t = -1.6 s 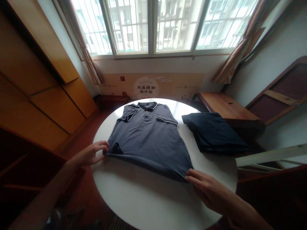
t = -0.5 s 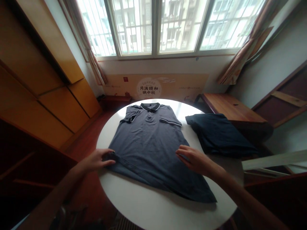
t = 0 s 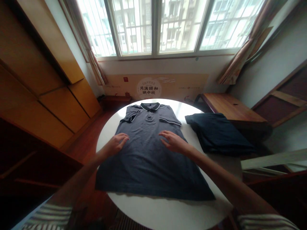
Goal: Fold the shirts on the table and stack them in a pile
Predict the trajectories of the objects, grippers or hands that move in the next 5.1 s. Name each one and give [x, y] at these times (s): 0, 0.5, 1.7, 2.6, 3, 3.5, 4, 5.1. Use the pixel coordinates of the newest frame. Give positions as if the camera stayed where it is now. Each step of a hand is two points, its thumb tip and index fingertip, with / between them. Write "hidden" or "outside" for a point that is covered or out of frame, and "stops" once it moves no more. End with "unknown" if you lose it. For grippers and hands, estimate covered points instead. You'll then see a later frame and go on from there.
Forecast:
grey polo shirt with white trim: [149, 147] [151, 144] [152, 139] [151, 137] [152, 138] [151, 139] [151, 141] [153, 139]
right hand: [161, 140]/[157, 136] [154, 122]/[155, 117] [158, 111]/[160, 108] [202, 194]/[190, 182] [208, 180]/[195, 173] [210, 189]/[198, 186] [211, 195]/[199, 191] [149, 148]/[149, 135]

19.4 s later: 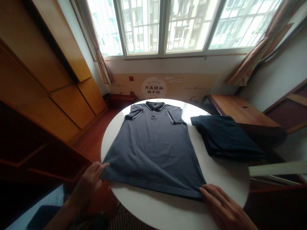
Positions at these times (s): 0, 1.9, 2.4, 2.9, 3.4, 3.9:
grey polo shirt with white trim: [154, 144] [155, 150] [159, 142] [156, 133] stops
left hand: [96, 176]/[109, 166] [70, 177]/[80, 175] [96, 116]/[102, 118] [131, 111]/[127, 112] [142, 116]/[144, 114] [130, 122]/[126, 118]

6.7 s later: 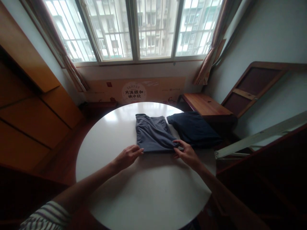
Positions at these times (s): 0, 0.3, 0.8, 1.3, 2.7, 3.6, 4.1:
grey polo shirt with white trim: [154, 134] [153, 135] [153, 135] [153, 135] [151, 164] [143, 142] [143, 143]
left hand: [141, 154]/[145, 151] [135, 156]/[139, 155] [134, 158]/[137, 155] [134, 154]/[138, 154] [111, 90]/[113, 93] [138, 166]/[141, 162] [156, 162]/[158, 156]
right hand: [172, 148]/[172, 142] [173, 153]/[172, 148] [178, 153]/[170, 154] [176, 154]/[174, 155] [182, 89]/[181, 96] [160, 147]/[159, 140] [156, 125]/[158, 124]

